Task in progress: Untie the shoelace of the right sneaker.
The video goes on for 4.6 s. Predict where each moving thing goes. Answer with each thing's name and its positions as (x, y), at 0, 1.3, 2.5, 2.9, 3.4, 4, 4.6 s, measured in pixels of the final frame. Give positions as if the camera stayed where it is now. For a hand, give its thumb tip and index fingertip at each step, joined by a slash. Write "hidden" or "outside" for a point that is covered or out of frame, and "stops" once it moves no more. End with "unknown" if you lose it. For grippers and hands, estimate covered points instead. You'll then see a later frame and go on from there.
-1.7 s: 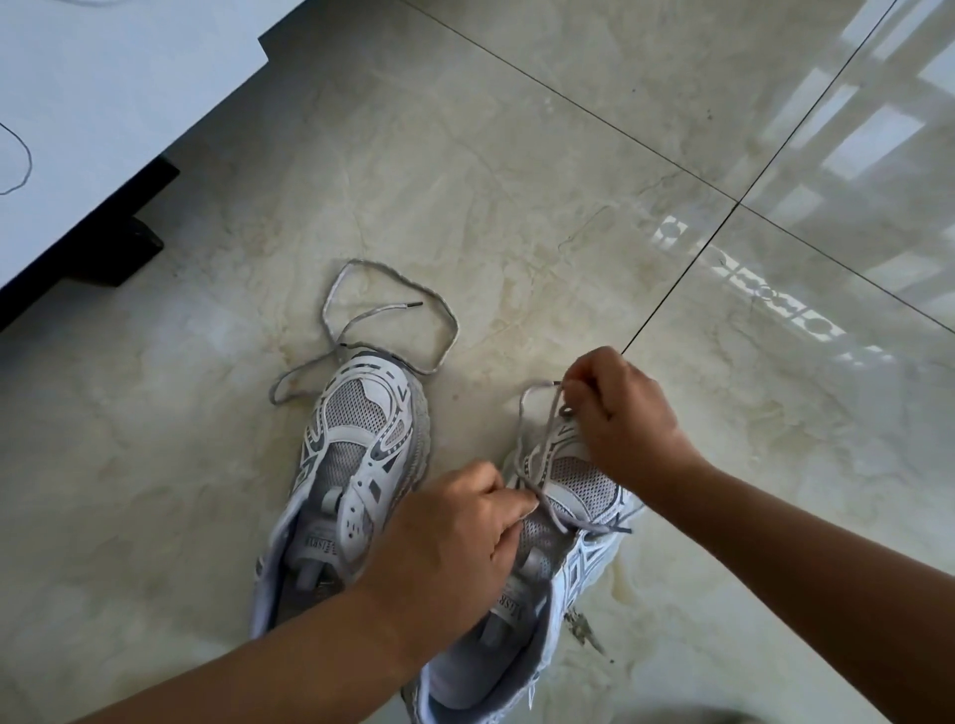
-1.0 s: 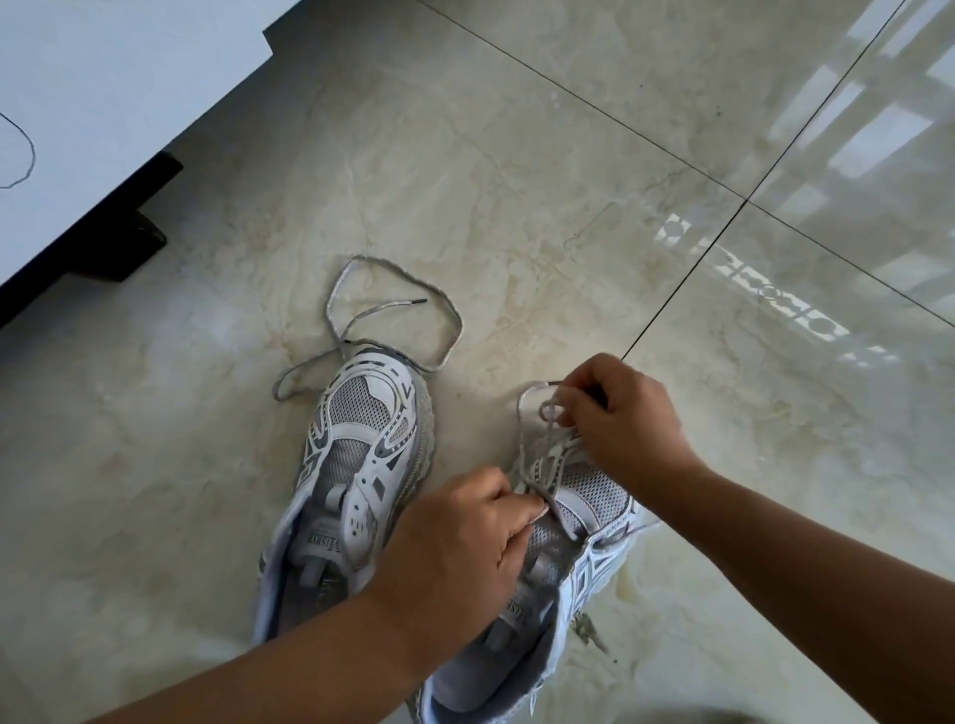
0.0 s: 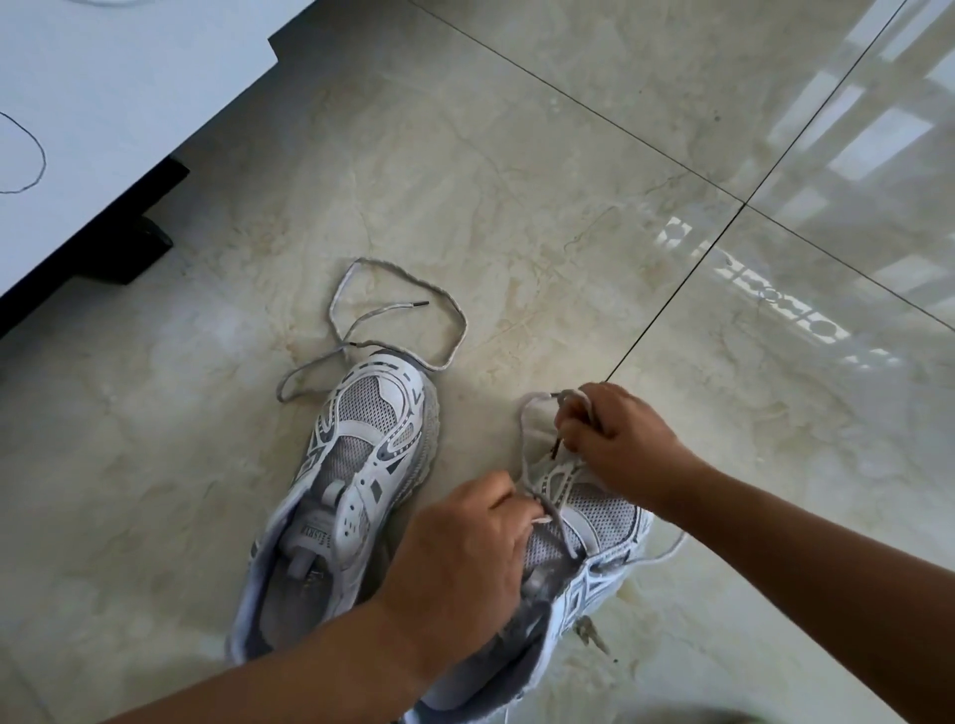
white and grey sneaker: (555, 564) (501, 527) (501, 531) (504, 529) (503, 535) stops
old grey shoelace: (555, 433) (610, 487) (679, 416) (687, 413) (672, 410) (677, 410) (681, 411)
left hand: (527, 523)/(541, 526) (536, 496)/(511, 502) (531, 491)/(506, 500) (539, 493)/(511, 499) (543, 494)/(521, 500) (534, 467)/(540, 455) (543, 480)/(539, 481)
right hand: (560, 417)/(564, 429) (602, 500)/(606, 484) (578, 499)/(585, 502) (555, 488)/(561, 474) (558, 487)/(572, 501) (565, 492)/(573, 502) (573, 500)/(579, 507)

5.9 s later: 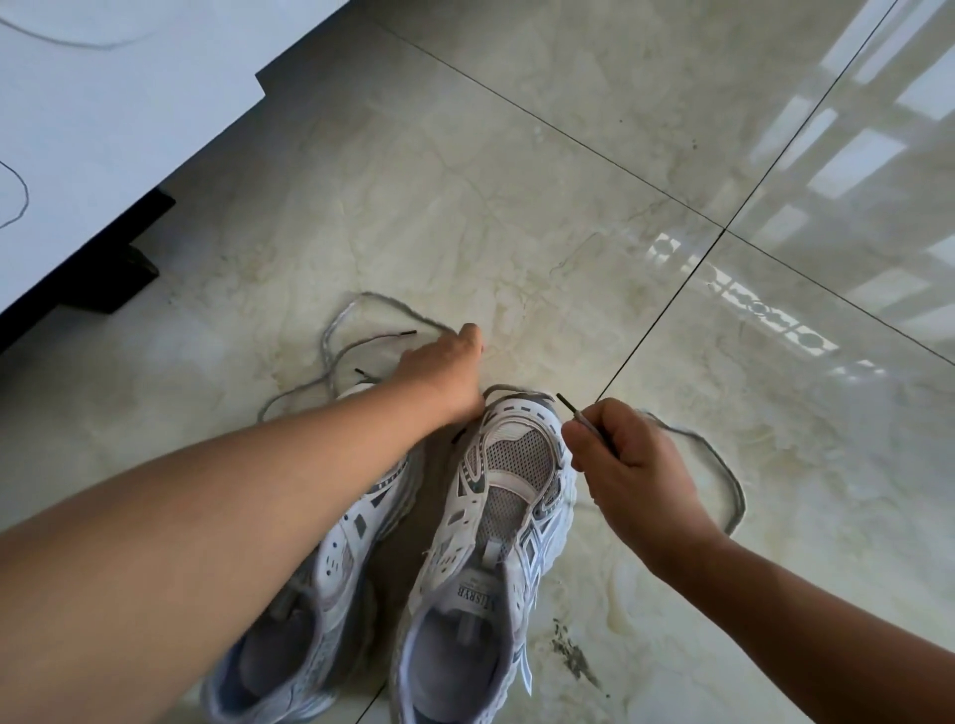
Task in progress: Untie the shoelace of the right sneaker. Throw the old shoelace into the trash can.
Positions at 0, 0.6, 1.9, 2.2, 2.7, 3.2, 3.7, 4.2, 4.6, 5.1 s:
old grey shoelace: (649, 421) (630, 416) hidden hidden hidden hidden hidden hidden hidden hidden
old grey shoelace: (373, 325) (430, 310) hidden hidden hidden hidden hidden hidden hidden hidden
left hand: (466, 384)/(473, 342) (450, 301)/(452, 276) unknown
right hand: (566, 420)/(576, 450) (558, 403)/(549, 369) unknown

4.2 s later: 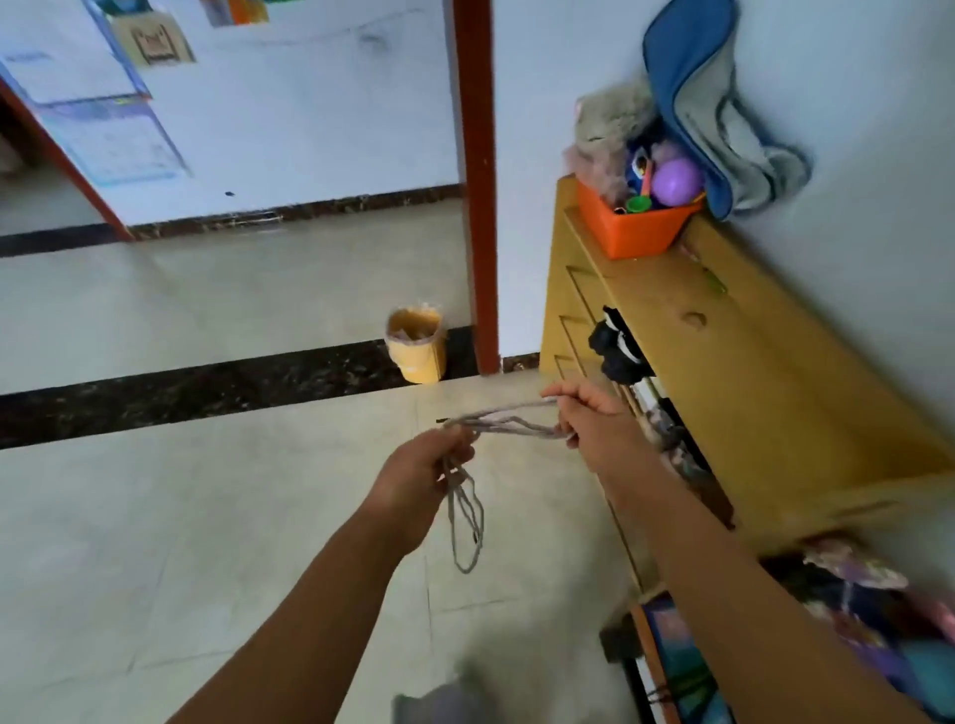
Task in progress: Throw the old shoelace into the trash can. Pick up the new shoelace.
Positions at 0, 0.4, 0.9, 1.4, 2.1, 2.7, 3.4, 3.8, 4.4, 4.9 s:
old grey shoelace: (500, 427) (406, 357) (410, 273) (417, 272) (409, 296) (409, 296) hidden hidden hidden hidden
old grey shoelace: (470, 463) (399, 352) (403, 269) (414, 271) (407, 294) (407, 294) hidden hidden hidden hidden
left hand: (463, 431)/(481, 439) (352, 276)/(363, 280) (377, 217)/(389, 225) (357, 231)/(360, 229) (360, 241)/(364, 243) (387, 209)/(387, 215) (430, 309)/(432, 314) (512, 368)/(510, 371) (678, 488)/(670, 485) (723, 608)/(716, 602)
right hand: (564, 401)/(540, 398) (406, 312)/(397, 313) (397, 242)/(396, 244) (408, 246)/(405, 244) (399, 261)/(401, 264) (413, 206)/(418, 209) (397, 406)/(406, 420) (476, 503)/(482, 517) (689, 646)/(691, 658) outside

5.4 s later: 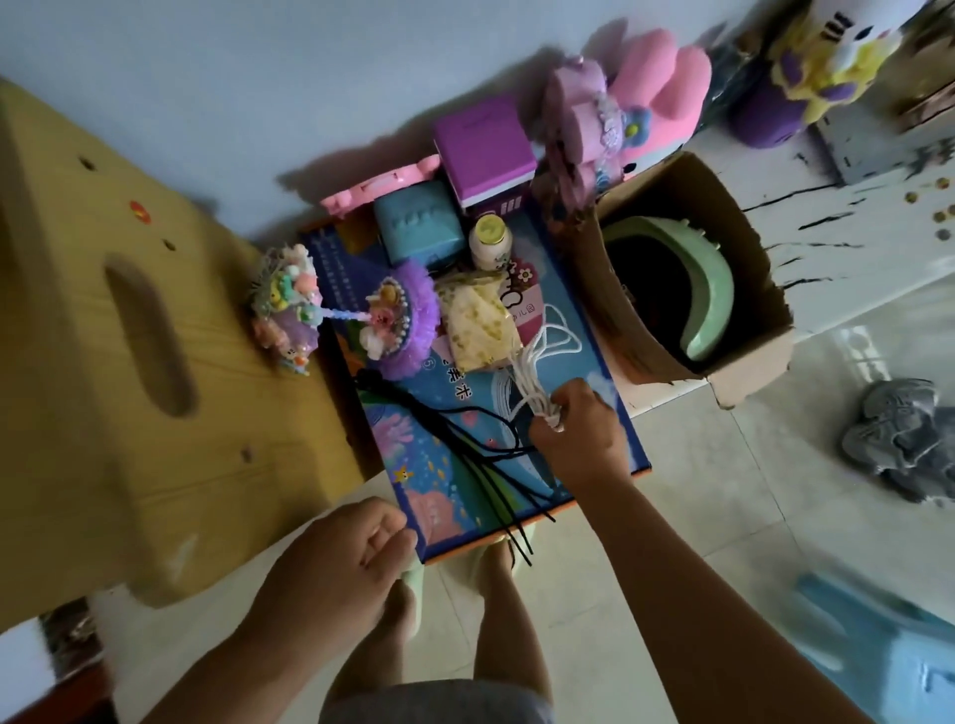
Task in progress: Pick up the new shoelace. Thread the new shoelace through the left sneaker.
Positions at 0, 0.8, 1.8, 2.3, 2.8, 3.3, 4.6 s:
new white shoelaces: (537, 373) outside outside outside outside outside outside
right hand: (539, 414)/(553, 401) outside outside outside outside outside outside

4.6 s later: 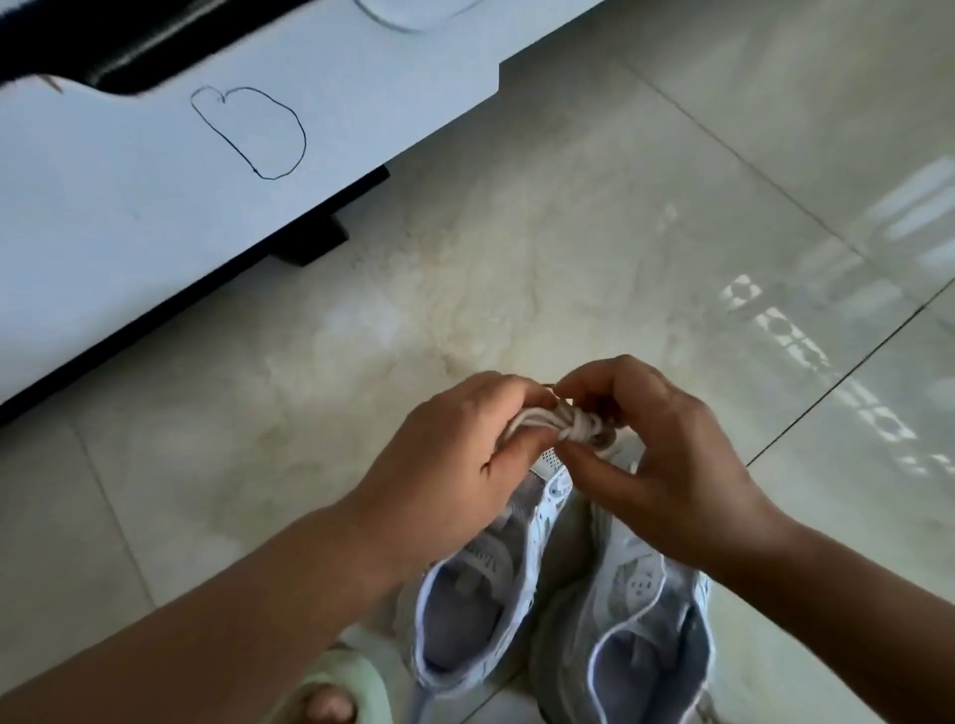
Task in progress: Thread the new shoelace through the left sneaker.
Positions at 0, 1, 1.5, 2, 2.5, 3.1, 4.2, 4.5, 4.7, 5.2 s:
new white shoelaces: (561, 424) (571, 431) (574, 428) (575, 434) (586, 423) (533, 434) (538, 453) (534, 394) (522, 364) (502, 383)
left hand: (565, 427)/(561, 404) (562, 434)/(564, 425) (579, 445)/(584, 419) (569, 433)/(570, 462) (577, 433)/(591, 430) (508, 426)/(508, 428) (519, 435)/(526, 433) (469, 388)/(480, 383) (414, 341)/(421, 324) (562, 409)/(576, 357)
right hand: (553, 444)/(552, 397) (559, 440)/(554, 401) (570, 435)/(561, 396) (578, 441)/(558, 426) (559, 433)/(577, 388) (568, 445)/(546, 400) (533, 479)/(535, 369) (577, 383)/(560, 384) (617, 351)/(593, 340) (578, 397)/(569, 390)

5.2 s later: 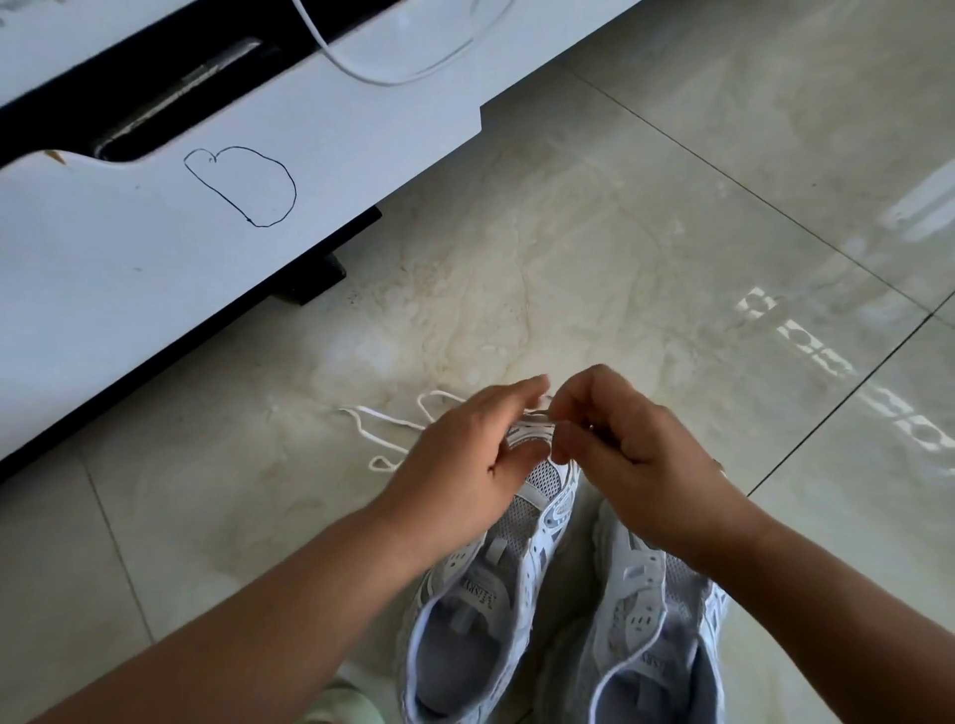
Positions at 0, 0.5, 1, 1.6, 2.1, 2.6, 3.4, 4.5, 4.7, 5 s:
white and grey sneaker: (489, 570) (489, 570) (495, 593) (506, 636) stops
new white shoelaces: (485, 415) (521, 410) (487, 437) (485, 459) (482, 456) (480, 457) (475, 456) (470, 468) (462, 483) (469, 459)
left hand: (548, 439)/(560, 385) (477, 447)/(485, 407) (488, 539)/(483, 508) (527, 579)/(520, 563) (533, 562)/(525, 544) (528, 562)/(535, 539) (521, 540)/(522, 541) (467, 549)/(456, 559) (368, 574)/(355, 585) (517, 553)/(509, 527)
right hand: (563, 426)/(551, 420) (615, 460)/(562, 457) (562, 527)/(574, 532) (582, 531)/(575, 532) (558, 547)/(556, 542) (561, 546)/(566, 557) (521, 570)/(547, 528) (550, 557)/(569, 573) (555, 560)/(575, 577) (548, 560)/(565, 578)

